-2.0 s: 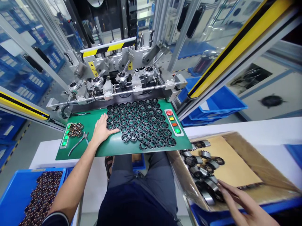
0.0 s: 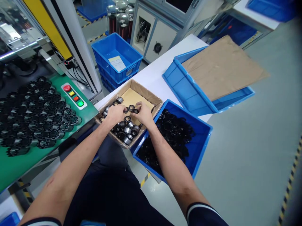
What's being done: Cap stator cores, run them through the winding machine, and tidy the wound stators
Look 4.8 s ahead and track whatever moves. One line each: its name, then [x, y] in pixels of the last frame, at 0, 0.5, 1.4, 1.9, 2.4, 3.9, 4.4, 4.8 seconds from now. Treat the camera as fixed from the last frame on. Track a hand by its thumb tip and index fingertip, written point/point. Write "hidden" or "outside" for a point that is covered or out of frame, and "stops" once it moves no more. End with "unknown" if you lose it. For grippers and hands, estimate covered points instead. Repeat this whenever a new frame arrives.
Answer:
bunch of black-capped stator cores: [131, 110] [131, 110] [75, 144] outside [6, 167] hidden hidden hidden
bunch of black-capped stator cores: hidden hidden hidden hidden hidden [126, 103] [127, 106] [121, 108]
left hand: [127, 114]/[125, 111] [129, 114]/[126, 112] [28, 213]/[30, 196] [24, 180]/outside [35, 160]/outside [113, 107]/[113, 106] [124, 112]/[123, 110] [106, 158]/[108, 157]
right hand: [133, 114]/[135, 106] [133, 114]/[133, 107] [84, 147]/[83, 142] outside/[4, 178] [32, 185]/[31, 179] [125, 107]/[125, 105] [130, 110]/[126, 108] [121, 108]/[123, 108]

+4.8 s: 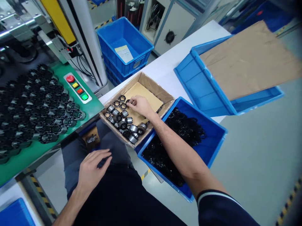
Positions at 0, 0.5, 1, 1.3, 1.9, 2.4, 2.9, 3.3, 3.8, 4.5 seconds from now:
bunch of black-capped stator cores: [127, 103] [121, 105] [125, 106] [74, 139] [46, 158] [6, 181] [18, 166] hidden hidden hidden
bunch of black-capped stator cores: hidden hidden hidden hidden hidden hidden hidden [141, 115] [147, 111] [142, 119]
left hand: [109, 156]/[111, 155] [75, 174]/[77, 172] [66, 182]/[68, 180] [30, 197]/[29, 196] [8, 196]/[12, 197] outside [36, 163]/outside [103, 144]/[104, 137] [134, 129]/[134, 126] [132, 122]/[133, 120]
right hand: [128, 103]/[129, 104] [123, 104]/[117, 106] [122, 108]/[124, 105] [79, 145]/[78, 146] [49, 158]/[52, 160] [8, 184]/[15, 182] [0, 160]/[7, 157] [142, 115]/[142, 110] [146, 114]/[147, 112] [143, 125]/[139, 123]

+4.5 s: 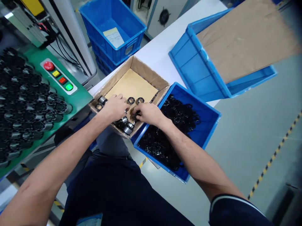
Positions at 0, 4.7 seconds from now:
left hand: [125, 112]/[126, 111] [83, 140]/[90, 138]

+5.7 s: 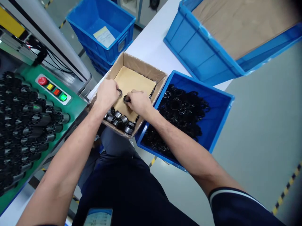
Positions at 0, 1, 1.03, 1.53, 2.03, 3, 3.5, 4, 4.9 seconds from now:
bunch of black-capped stator cores: [126, 99] [123, 102] [123, 101] [123, 104] [105, 108] [13, 113] [17, 113] [0, 123] [0, 123]
bunch of black-capped stator cores: hidden hidden hidden hidden hidden hidden hidden [116, 128] [124, 114]
left hand: [115, 91]/[117, 90] [122, 119]/[121, 115] [122, 123]/[122, 119] [58, 186]/[57, 187] outside [15, 197]/[17, 193] unknown
right hand: [128, 101]/[126, 101] [129, 106]/[124, 102] [130, 106]/[122, 103] [126, 108]/[121, 109] [107, 112]/[104, 109] [16, 115]/[17, 114] [19, 116]/[17, 113] [118, 125]/[115, 123] [128, 116]/[126, 114]

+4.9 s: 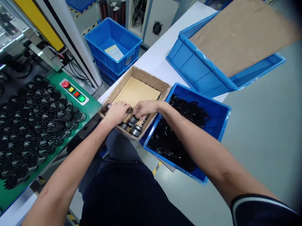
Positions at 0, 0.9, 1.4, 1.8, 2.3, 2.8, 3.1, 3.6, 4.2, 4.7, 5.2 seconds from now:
bunch of black-capped stator cores: [132, 117] [135, 114] [134, 113] [133, 114] [131, 119] [26, 152] [35, 144] [34, 146] [43, 144] [41, 146] [31, 144]
left hand: [128, 112]/[128, 110] [127, 119]/[128, 115] [129, 122]/[129, 107] [108, 166]/[107, 155] outside outside outside/[1, 191] outside/[2, 190] outside/[1, 191] outside/[3, 189] [3, 169]/[6, 163]
right hand: [136, 119]/[134, 117] [139, 122]/[139, 122] [138, 113]/[131, 114] [136, 116]/[130, 119] [132, 121]/[129, 120] [30, 153]/[22, 153] [35, 143]/[33, 141] [33, 145]/[30, 143] [42, 143]/[39, 143] [42, 144]/[38, 142] [81, 133]/[83, 130]

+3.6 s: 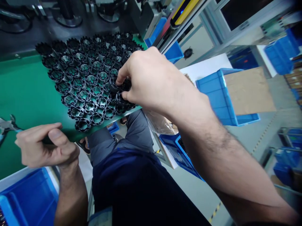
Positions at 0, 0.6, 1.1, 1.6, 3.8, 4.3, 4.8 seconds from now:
bunch of black-capped stator cores: [122, 91] [122, 94] [122, 95] [138, 87] [133, 88] [138, 84] [144, 80]
left hand: [53, 129]/[59, 125] [54, 128]/[60, 125] [55, 125]/[61, 124] [104, 99]/[106, 93] [126, 106]/[119, 88] [127, 106]/[120, 90] [166, 111]/[165, 101]
right hand: [126, 90]/[117, 86] [125, 93]/[119, 91] [130, 94]/[119, 90] [180, 101]/[173, 99] [134, 85]/[129, 82] unknown

